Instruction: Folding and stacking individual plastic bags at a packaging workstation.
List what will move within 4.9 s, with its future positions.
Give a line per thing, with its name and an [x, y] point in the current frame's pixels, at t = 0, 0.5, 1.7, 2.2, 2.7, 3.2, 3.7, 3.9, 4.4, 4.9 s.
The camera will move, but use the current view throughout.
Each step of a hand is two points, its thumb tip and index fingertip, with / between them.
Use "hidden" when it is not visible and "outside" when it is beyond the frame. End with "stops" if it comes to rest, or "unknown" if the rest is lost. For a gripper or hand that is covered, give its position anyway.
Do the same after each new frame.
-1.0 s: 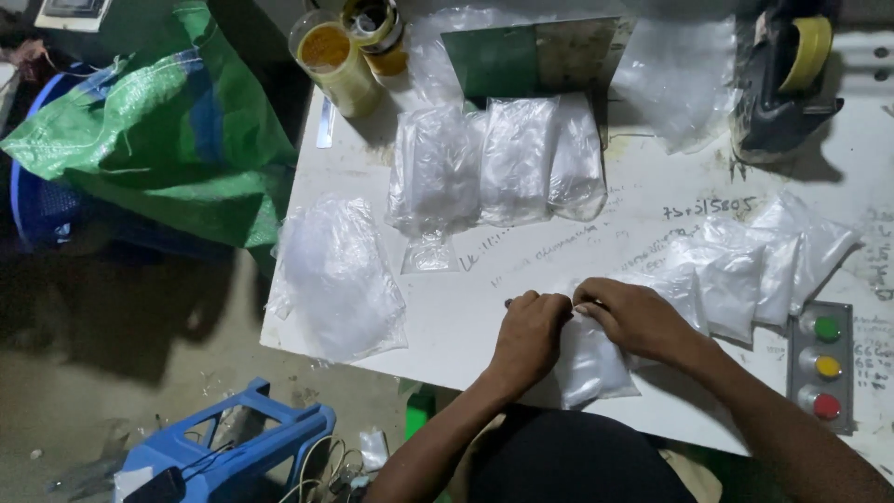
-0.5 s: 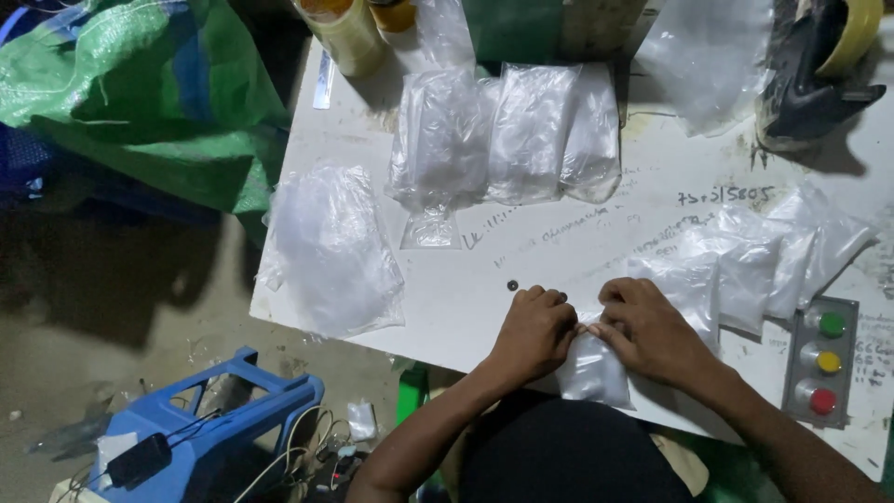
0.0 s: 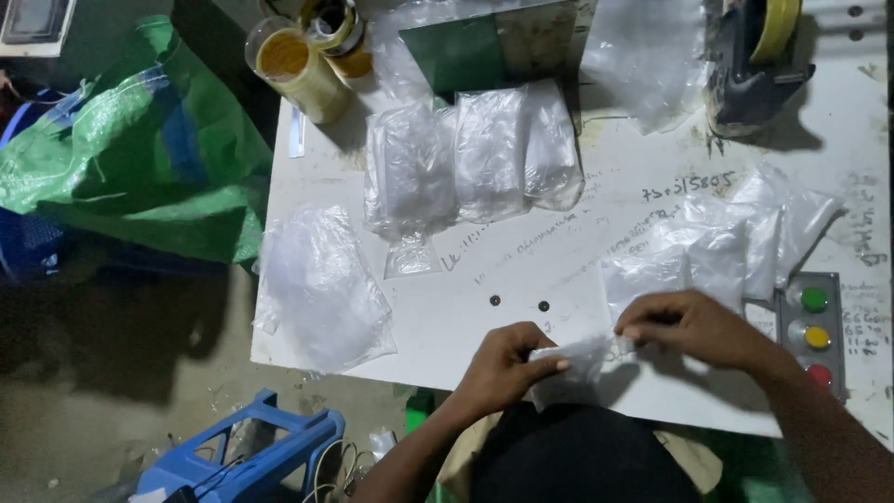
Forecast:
folded clear plastic bag packet: [580, 367] [526, 310] [623, 341] [688, 276] stops
folded clear plastic bag packet: [489, 151] [489, 151] [489, 151] [489, 151] [480, 151] [547, 343] [534, 344] [545, 361] [549, 367] [489, 314]
left hand: [565, 364]/[556, 362] [521, 327]/[513, 320] [580, 353]/[589, 322] unknown
right hand: [636, 326]/[625, 331] [819, 45]/[784, 69] [646, 332]/[645, 313] [649, 263]/[663, 239] [496, 200]/[497, 196] [575, 270]/[571, 264] [548, 325]/[539, 305] [543, 321]/[539, 310] [550, 331]/[560, 336] [827, 65]/[816, 64]

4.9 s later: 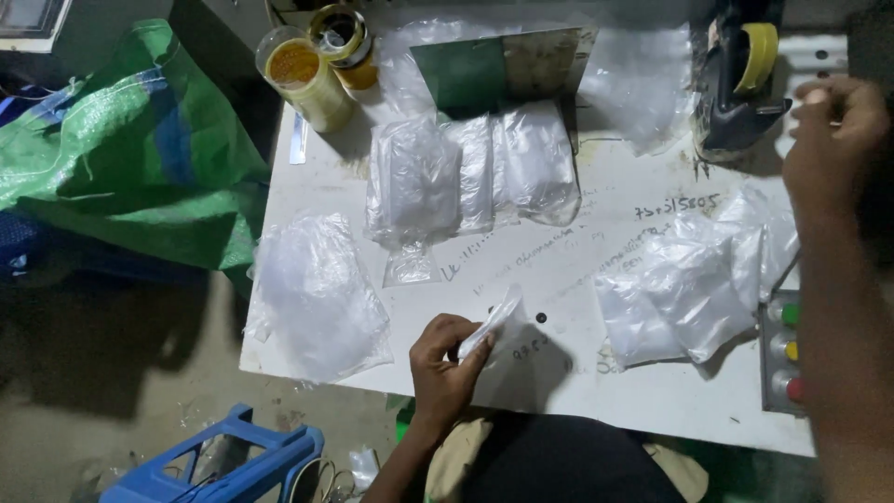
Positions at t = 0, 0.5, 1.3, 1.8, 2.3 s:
folded clear plastic bag packet: [492, 323] [512, 323] [630, 346] [712, 309] [707, 318]
bunch of folded plastic bag packets: [705, 272] [705, 272] [705, 272] [718, 253] [684, 259]
left hand: [493, 336]/[487, 332] [514, 333]/[506, 320] [587, 337]/[596, 313] [690, 322]/[641, 312] [678, 303]/[644, 274]
right hand: [803, 103]/[793, 102] [755, 144]/[762, 155] [636, 343]/[641, 329] [733, 265]/[782, 214] [675, 311]/[724, 258]

